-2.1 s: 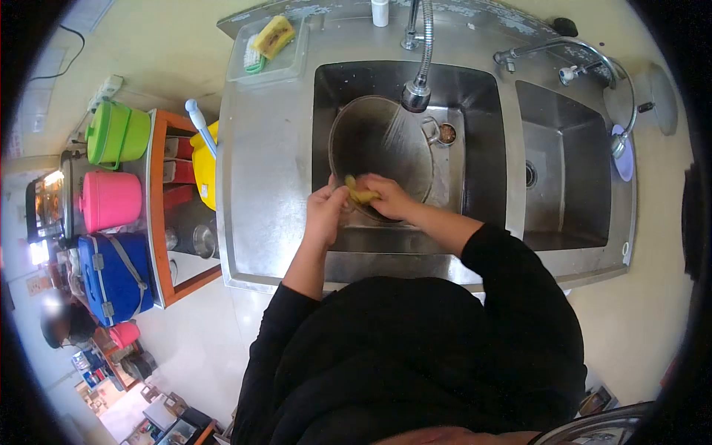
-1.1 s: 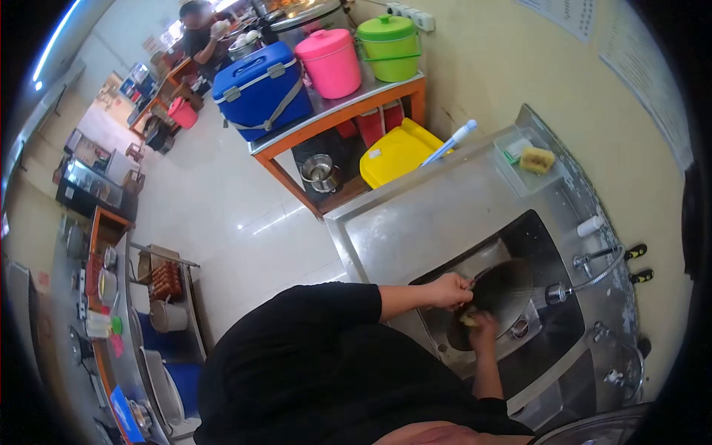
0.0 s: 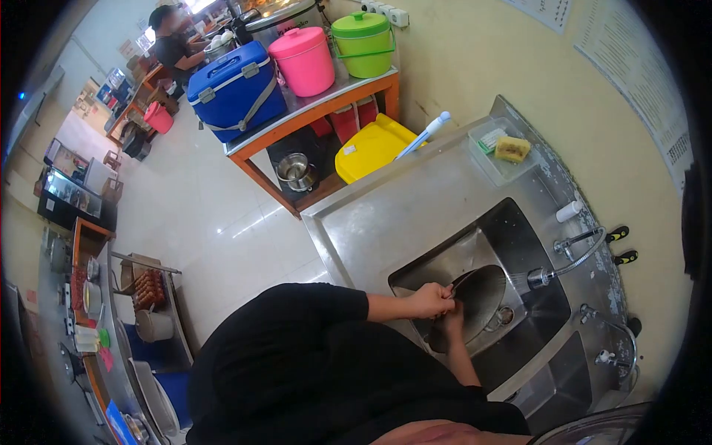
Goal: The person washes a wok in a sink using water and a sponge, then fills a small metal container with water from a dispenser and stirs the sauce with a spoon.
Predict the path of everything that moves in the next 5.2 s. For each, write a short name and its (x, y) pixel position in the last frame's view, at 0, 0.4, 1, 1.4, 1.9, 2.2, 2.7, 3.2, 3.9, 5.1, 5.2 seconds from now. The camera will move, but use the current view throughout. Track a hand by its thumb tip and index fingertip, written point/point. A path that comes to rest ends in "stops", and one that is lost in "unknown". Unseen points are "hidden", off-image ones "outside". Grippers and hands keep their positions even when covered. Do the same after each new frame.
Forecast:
two-handled metal wok: (472, 305) (478, 299) (490, 311) (490, 302) (492, 313) (487, 310) (479, 314) (488, 314) (487, 310) (485, 290) (478, 285)
yellow sponge with steel scourer: (453, 315) (453, 317) (463, 266) (442, 270) (458, 275) (486, 282) (458, 315) (467, 301) (433, 312) (426, 290) (439, 309)
left hand: (453, 304)/(443, 311) (448, 298)/(438, 304) (456, 297)/(447, 303) (456, 284)/(447, 290) (458, 299)/(449, 304) (453, 296)/(444, 300) (450, 300)/(443, 305) (462, 296)/(455, 300) (459, 291)/(450, 296) (453, 268)/(445, 273) (447, 267)/(439, 273)
right hand: (442, 304)/(450, 296) (456, 319)/(463, 309) (478, 281)/(486, 270) (462, 290)/(468, 279) (477, 294)/(484, 283) (498, 301)/(505, 289) (473, 333)/(475, 319) (479, 318)/(478, 305) (447, 326)/(450, 314) (444, 302)/(446, 290) (453, 318)/(452, 309)

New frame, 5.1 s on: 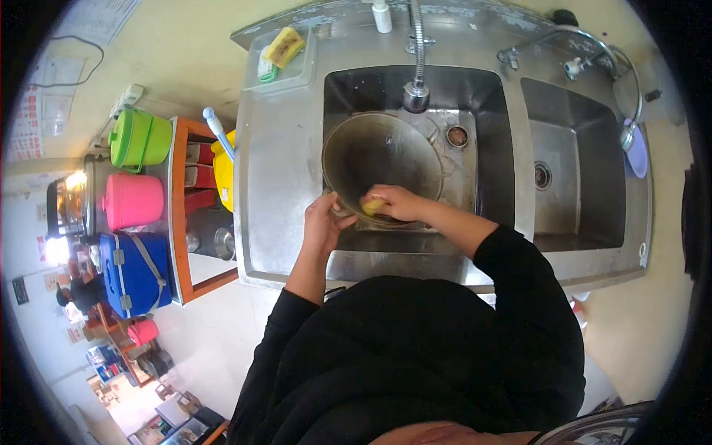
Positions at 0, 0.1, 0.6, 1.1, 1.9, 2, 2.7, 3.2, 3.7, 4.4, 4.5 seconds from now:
two-handled metal wok: (383, 169) (373, 173) (376, 187) (416, 170) (395, 158) (387, 161) (336, 226) (206, 329) (189, 427) (183, 431) (184, 430)
yellow sponge with steel scourer: (373, 206) (401, 202) (292, 78) (271, 70) (271, 70) (271, 70) (271, 70) hidden hidden hidden hidden
left hand: (335, 193)/(335, 205) (332, 198)/(332, 209) (349, 199)/(351, 209) (378, 177)/(375, 193) (349, 177)/(343, 194) (347, 181)/(336, 192) (259, 234)/(263, 231) (185, 367)/(195, 368) outside outside/(201, 444) (200, 444)/(201, 441)
right hand: (377, 210)/(366, 202) (407, 205)/(396, 200) (327, 96)/(329, 84) (439, 93)/(428, 83) (435, 31)/(433, 30) (431, 29)/(431, 27) (488, 194)/(482, 181) (317, 291)/(297, 278) (294, 317)/(295, 301) (172, 416)/(173, 418) (180, 418)/(182, 421)

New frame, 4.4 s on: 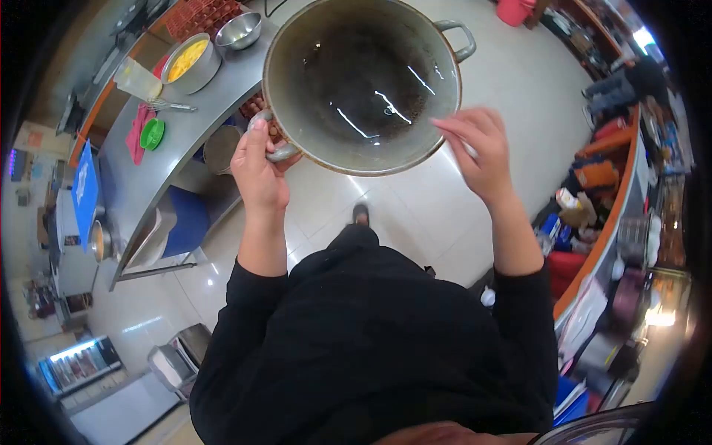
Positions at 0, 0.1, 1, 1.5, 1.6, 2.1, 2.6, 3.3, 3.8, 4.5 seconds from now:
two-handled metal wok: (363, 85) (366, 53) outside outside outside outside outside outside outside outside
left hand: (256, 123)/(266, 142) (273, 83)/(282, 100) outside outside outside outside outside outside outside outside
right hand: (450, 134)/(442, 125) (409, 86)/(398, 76) outside outside outside outside outside outside outside outside

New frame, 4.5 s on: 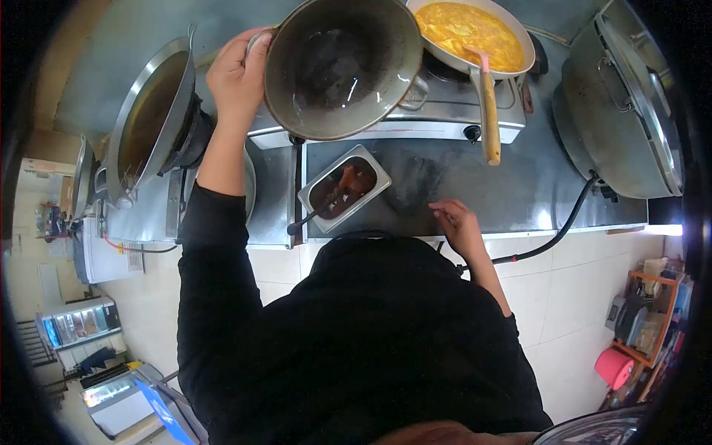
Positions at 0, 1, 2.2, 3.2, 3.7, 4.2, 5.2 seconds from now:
two-handled metal wok: (343, 67) (378, 97) (294, 45) (296, 47) (290, 51) (292, 44) (292, 43)
dark gray cloth: hidden (415, 119) (400, 157) (421, 188) (532, 187) (415, 171) (418, 185)
left hand: (268, 38)/(266, 37) (322, 57)/(329, 72) (187, 59)/(197, 57) (219, 80)/(231, 77) (222, 82)/(233, 82) (230, 73)/(237, 75) (202, 187)/(224, 182)
right hand: (439, 213)/(435, 205) (400, 154)/(414, 130) (405, 177)/(393, 166) (421, 212)/(407, 198) (524, 198)/(528, 182) (419, 192)/(405, 180) (414, 213)/(403, 194)

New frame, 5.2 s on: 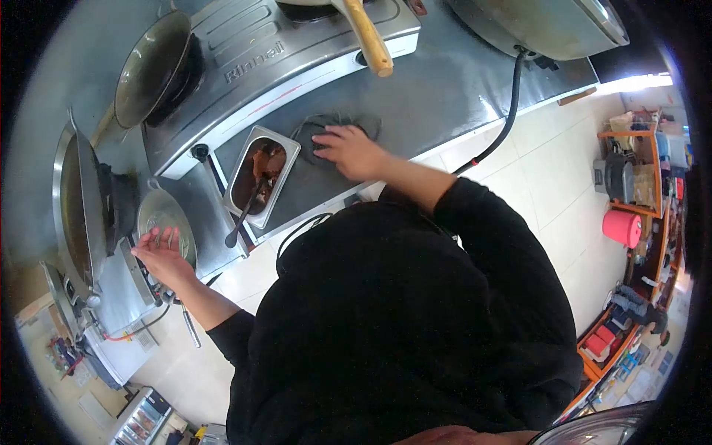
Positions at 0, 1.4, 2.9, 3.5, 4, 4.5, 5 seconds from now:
rectangular metal sauce container: (261, 176) (288, 167) (613, 163) (641, 137) (643, 109) (647, 92) (642, 73)
dark long-handled spoon: (245, 212) (316, 218) (615, 188) (642, 147) (644, 114) (649, 98) (645, 77)
left hand: (132, 250)/(149, 234) (271, 218)/(278, 216) (623, 171)/(619, 168) (648, 141)/(646, 138) (648, 108)/(647, 107) (652, 94)/(651, 93) (647, 74)/(646, 73)
right hand: (341, 164)/(320, 152) (318, 184)/(309, 173) (578, 255)/(573, 255) (600, 235)/(599, 235) (629, 168)/(625, 170) (646, 143)/(641, 143) (646, 98)/(644, 97)

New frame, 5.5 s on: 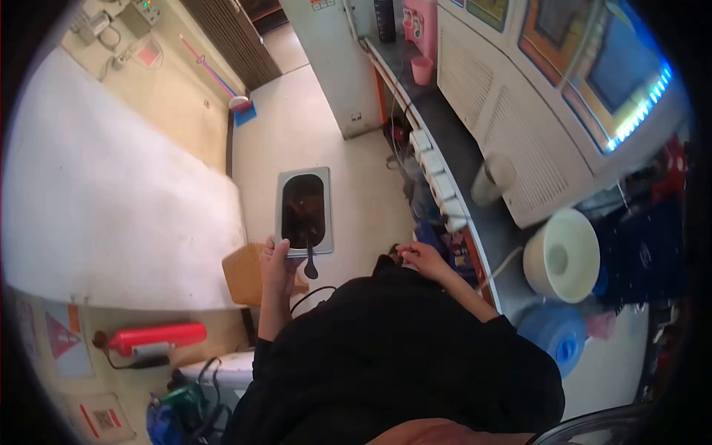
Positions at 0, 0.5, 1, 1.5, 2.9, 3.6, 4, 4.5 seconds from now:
rectangular metal sauce container: (304, 210) (352, 77) (392, 39) (393, 39) (390, 25) stops
dark long-handled spoon: (309, 251) (347, 95) (384, 51) (382, 49) (379, 20) (383, 22) (389, 31) (393, 29)
left hand: (285, 241)/(286, 235) (335, 85)/(337, 84) (379, 43)/(380, 42) (380, 43)/(381, 42) (378, 24)/(379, 24) (377, 24)/(380, 25) (375, 23)/(377, 25) (314, 84)/(315, 90)
right hand: (404, 253)/(399, 248) (408, 122)/(402, 121) (399, 41)/(397, 39) (405, 29)/(412, 31) (382, 22)/(382, 17) (382, 21)/(389, 19) (382, 27)/(386, 30) (384, 30)/(387, 30)

